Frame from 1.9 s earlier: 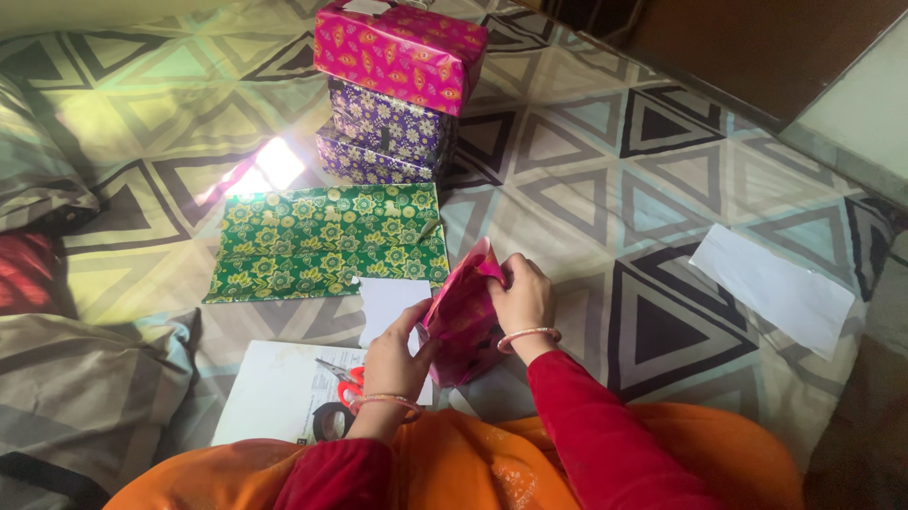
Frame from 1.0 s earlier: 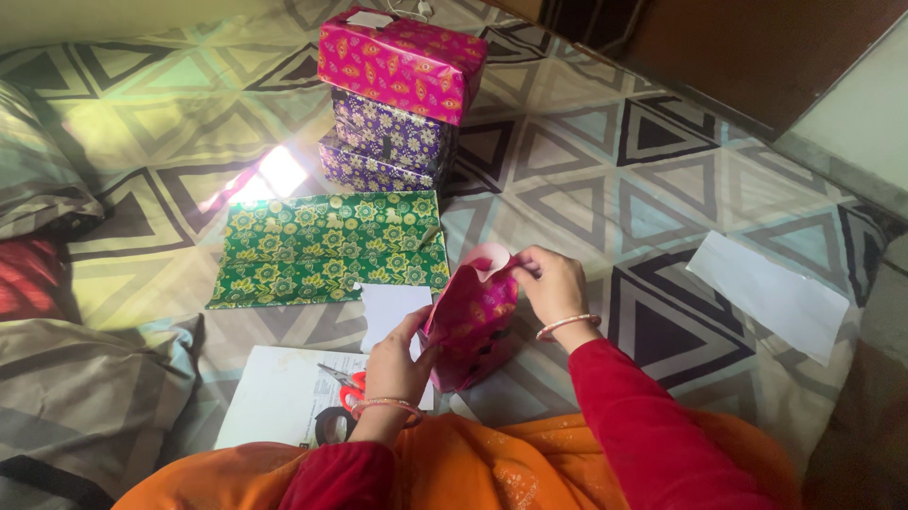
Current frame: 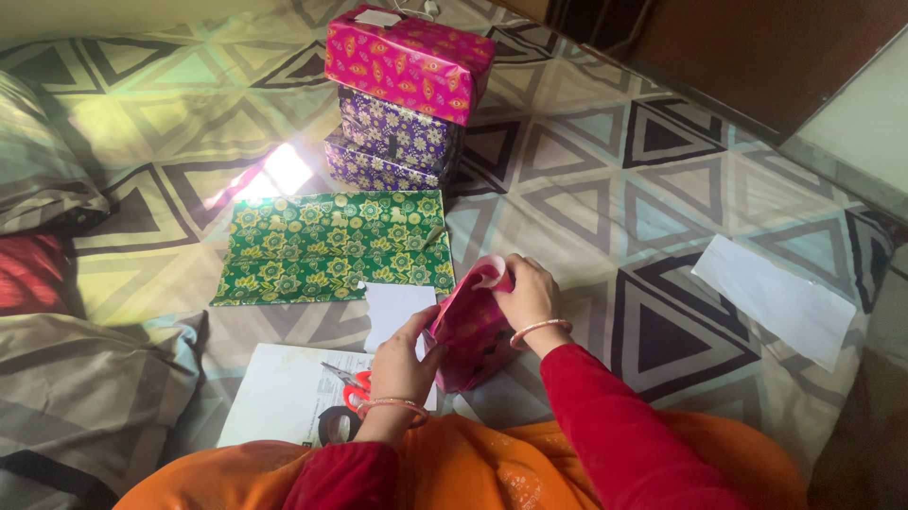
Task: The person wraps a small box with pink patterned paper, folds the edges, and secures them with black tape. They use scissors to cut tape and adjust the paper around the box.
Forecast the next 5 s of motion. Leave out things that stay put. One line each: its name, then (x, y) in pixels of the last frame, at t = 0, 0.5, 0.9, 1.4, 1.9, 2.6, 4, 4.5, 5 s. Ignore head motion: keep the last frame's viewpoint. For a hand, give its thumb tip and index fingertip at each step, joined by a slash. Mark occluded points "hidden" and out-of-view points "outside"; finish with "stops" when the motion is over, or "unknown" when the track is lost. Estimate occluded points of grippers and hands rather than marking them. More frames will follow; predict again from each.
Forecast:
small box wrapped in pink patterned paper: (472, 329) (468, 330) (473, 328) (474, 326) (477, 324) (473, 324) (466, 338) (466, 347) (467, 349)
left hand: (443, 348)/(435, 307) (442, 348)/(435, 308) (441, 349)/(433, 308) (442, 348)/(434, 307) (443, 349)/(434, 307) (442, 350)/(432, 308) (427, 349)/(432, 312) (432, 344)/(434, 305) (425, 352)/(441, 322)
right hand: (495, 285)/(505, 269) (492, 284)/(499, 268) (501, 278)/(503, 267) (510, 289)/(514, 287) (514, 284)/(514, 280) (498, 290)/(507, 272) (499, 319)/(482, 298) (498, 314)/(498, 301) (502, 335)/(498, 313)

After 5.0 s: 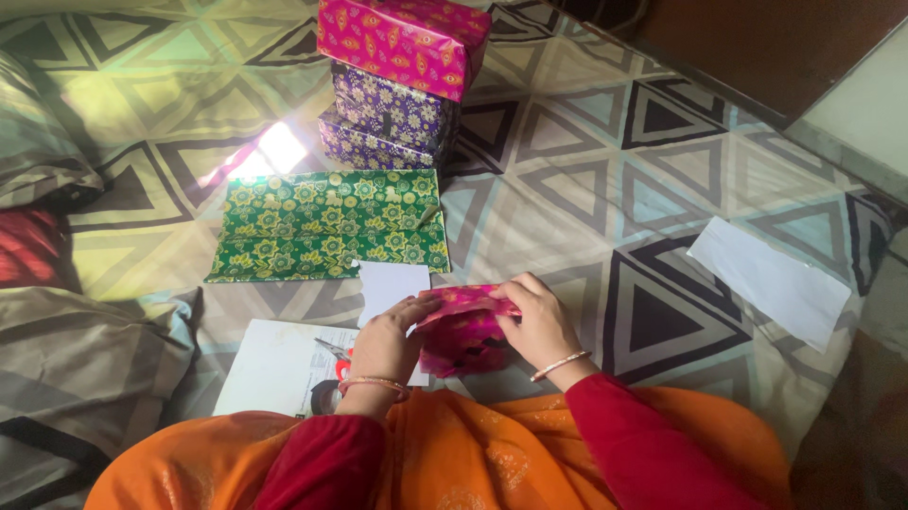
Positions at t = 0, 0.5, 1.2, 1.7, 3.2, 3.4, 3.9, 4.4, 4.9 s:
small box wrapped in pink patterned paper: (464, 329) (464, 329) (466, 326) (466, 323) (470, 323) (472, 320) (475, 332) (475, 356) (478, 380)
left hand: (422, 332)/(438, 302) (429, 325)/(437, 306) (434, 323)/(426, 317) (413, 320)/(426, 286) (431, 334)/(442, 319) (433, 323)/(437, 312) (437, 308)/(432, 300) (433, 316)/(435, 312) (444, 364)/(458, 330)
right hand: (499, 315)/(495, 293) (502, 335)/(495, 299) (507, 334)/(504, 314) (506, 326)/(507, 310) (512, 325)/(514, 314) (511, 323)/(516, 310) (513, 299)/(516, 291) (505, 311)/(510, 305) (502, 342)/(506, 339)

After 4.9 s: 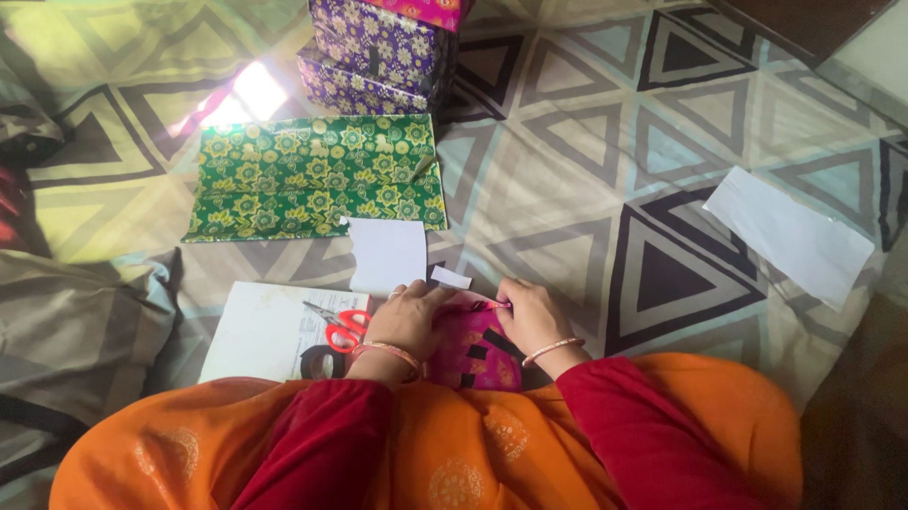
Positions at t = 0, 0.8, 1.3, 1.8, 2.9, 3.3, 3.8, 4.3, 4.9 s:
small box wrapped in pink patterned paper: (474, 341) (475, 356) (462, 346) (464, 343) (463, 350) (465, 353) (471, 358) (475, 363) (484, 359)
left hand: (438, 326)/(452, 290) (436, 328)/(452, 299) (418, 317)/(410, 291) (420, 308)/(412, 300) (433, 332)/(419, 309) (438, 339)/(442, 322) (439, 335)/(443, 322) (436, 340)/(438, 338) (467, 347)/(476, 326)
right hand: (498, 303)/(503, 299) (502, 331)/(497, 313) (494, 309)/(491, 301) (496, 300)/(498, 292) (489, 310)/(493, 306) (485, 326)/(474, 309) (486, 330)/(492, 317) (487, 334)/(490, 321) (505, 344)/(495, 326)

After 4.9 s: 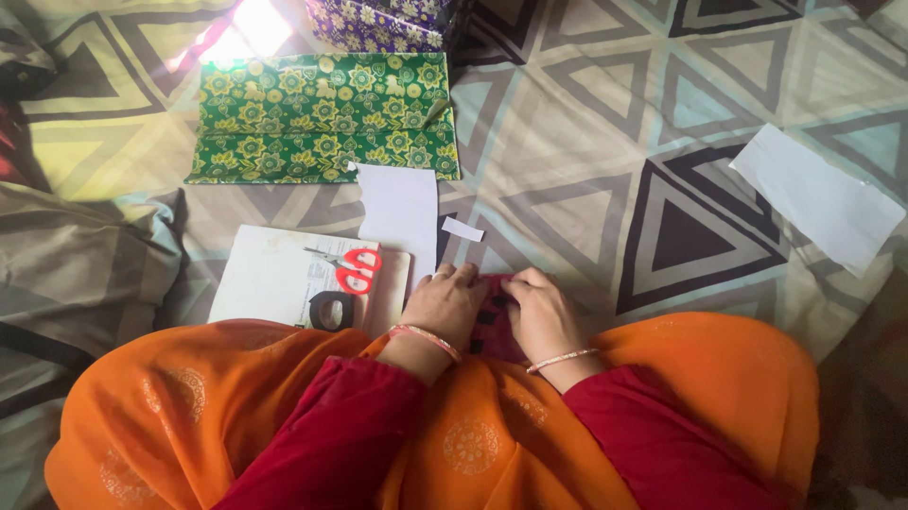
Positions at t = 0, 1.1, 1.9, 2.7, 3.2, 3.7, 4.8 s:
left hand: (473, 304)/(483, 283) (422, 285)/(442, 272) (440, 288)/(437, 282) (440, 285)/(441, 282) (445, 315)/(442, 310) (456, 314)/(453, 305) (472, 318)/(481, 294)
right hand: (512, 302)/(503, 284) (524, 306)/(500, 284) (520, 306)/(501, 287) (521, 305)/(502, 287) (520, 303)/(500, 287) (521, 307)/(503, 293) (518, 272)/(519, 259)

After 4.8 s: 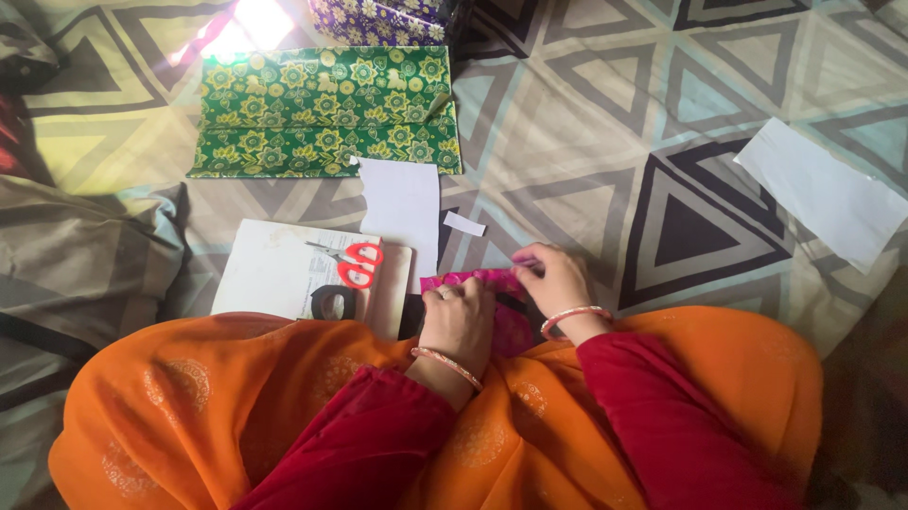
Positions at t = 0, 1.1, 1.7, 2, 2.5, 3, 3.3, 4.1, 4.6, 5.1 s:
small box wrapped in pink patterned paper: (491, 309) (485, 266) (479, 275) (477, 277) (496, 263) (465, 267) (477, 271) (462, 258) (463, 248) (457, 247)
black tape roll: (333, 303) (333, 303) (333, 303) (333, 303) (333, 303) (302, 301) (334, 275) (536, 225) (523, 248) (527, 247)
left hand: (471, 315)/(480, 291) (471, 266)/(479, 236) (481, 277)/(475, 242) (479, 283)/(476, 247) (488, 288)/(485, 256) (497, 306)/(494, 265) (496, 316)/(494, 267) (459, 265)/(481, 224) (459, 270)/(482, 218) (484, 312)/(494, 226)
right hand: (517, 269)/(519, 255) (504, 234)/(512, 217) (509, 253)/(507, 236) (513, 262)/(507, 252) (418, 247)/(416, 244) (308, 282)/(302, 282) (340, 261)/(338, 248) (542, 224)/(550, 206) (508, 269)/(516, 233) (506, 265)/(533, 234)

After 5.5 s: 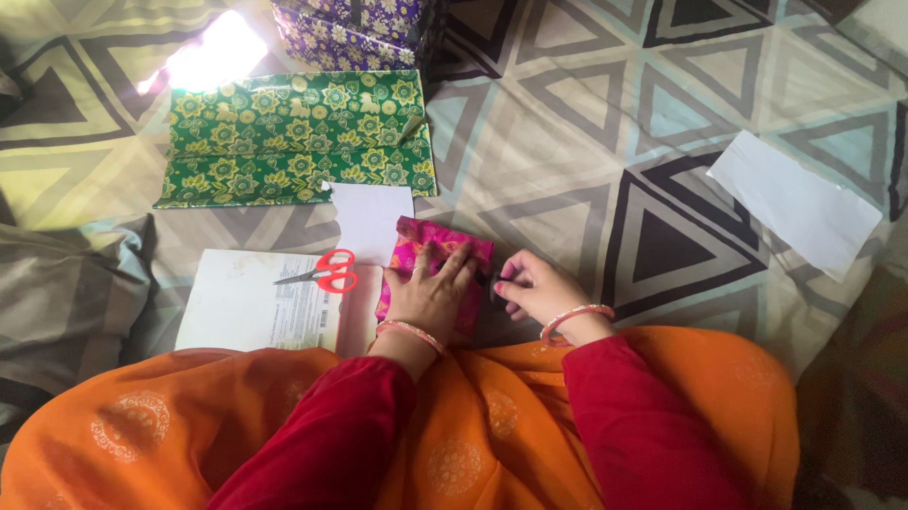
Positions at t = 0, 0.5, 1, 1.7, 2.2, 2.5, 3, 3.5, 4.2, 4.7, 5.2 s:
black tape roll: (501, 288) (508, 285) (501, 288) (488, 290) (488, 290) (503, 313) (493, 295) (493, 288) (489, 287) stops
right hand: (499, 287)/(505, 279) (513, 283)/(516, 274) (504, 279)/(506, 272) (487, 261)/(488, 255) (487, 260)/(484, 256) (497, 281)/(492, 280) (488, 266)/(490, 256) (488, 258)/(490, 249) (487, 260)/(496, 248) (480, 259)/(482, 237) (477, 259)/(474, 240)

